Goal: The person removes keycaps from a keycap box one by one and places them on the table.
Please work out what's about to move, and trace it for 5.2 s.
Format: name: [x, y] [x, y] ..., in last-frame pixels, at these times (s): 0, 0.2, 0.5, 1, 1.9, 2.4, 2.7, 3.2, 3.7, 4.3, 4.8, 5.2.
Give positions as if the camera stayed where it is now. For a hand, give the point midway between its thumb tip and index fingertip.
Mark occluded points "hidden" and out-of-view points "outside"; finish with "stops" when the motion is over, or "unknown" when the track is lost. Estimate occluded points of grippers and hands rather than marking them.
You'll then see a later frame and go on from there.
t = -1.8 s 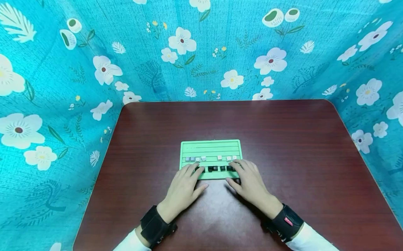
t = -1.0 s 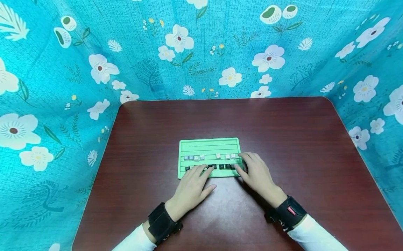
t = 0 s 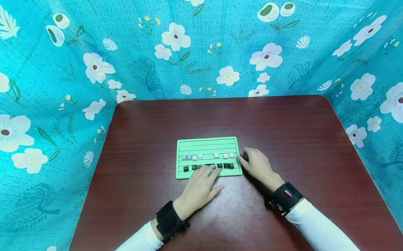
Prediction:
left hand: [217, 177] [218, 177] [218, 178] [219, 177] [223, 168] [225, 163] [225, 164] [225, 164] [224, 164] [225, 167] [227, 167] [230, 172]

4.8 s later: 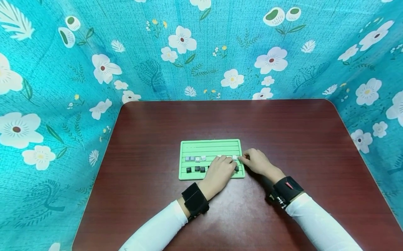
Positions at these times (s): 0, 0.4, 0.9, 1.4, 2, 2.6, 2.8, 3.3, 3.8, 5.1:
black keycap: [237, 169] [240, 173] [243, 186] [243, 190] stops
left hand: [230, 169] [234, 174] [237, 184] [236, 191] [235, 191] [235, 191] [235, 191] [236, 187] [234, 179] [227, 166]

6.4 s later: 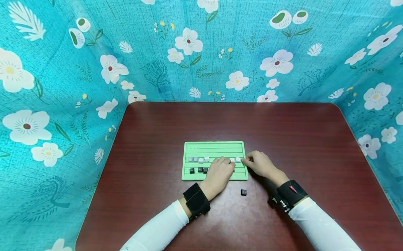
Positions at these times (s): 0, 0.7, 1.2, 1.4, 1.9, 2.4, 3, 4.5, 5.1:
black keycap: hidden hidden [234, 170] [234, 171] [234, 174] [234, 177] [237, 183] [238, 193] [239, 194]
left hand: [226, 168] [227, 168] [227, 169] [227, 170] [227, 172] [227, 176] [231, 183] [232, 191] [233, 193]

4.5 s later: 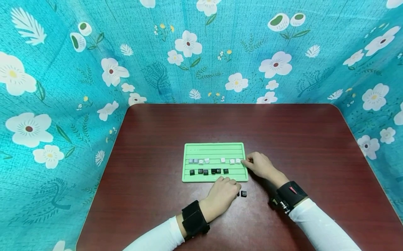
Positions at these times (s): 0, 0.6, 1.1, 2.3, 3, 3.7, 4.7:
left hand: [232, 192] [233, 194] [233, 193] [234, 187] [234, 179] [229, 173] [224, 171]

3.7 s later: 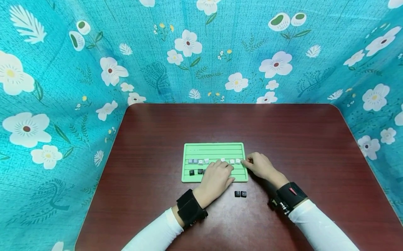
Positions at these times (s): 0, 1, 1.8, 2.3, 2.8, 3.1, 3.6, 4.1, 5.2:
black keycap: hidden hidden hidden hidden hidden hidden [227, 176] [229, 179] [232, 186]
left hand: [229, 173] [223, 171] [223, 172] [222, 171] [222, 173] [222, 174] [221, 176] [223, 179] [227, 186]

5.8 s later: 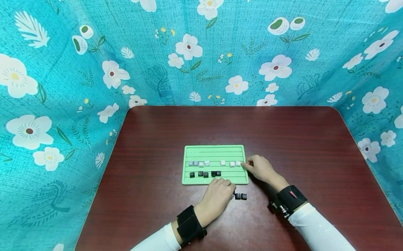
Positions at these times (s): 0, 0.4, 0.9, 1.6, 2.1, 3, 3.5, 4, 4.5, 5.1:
left hand: [229, 192] [228, 195] [228, 196] [228, 195] [228, 194] [224, 182] [222, 179] [221, 176] [219, 173] [218, 171]

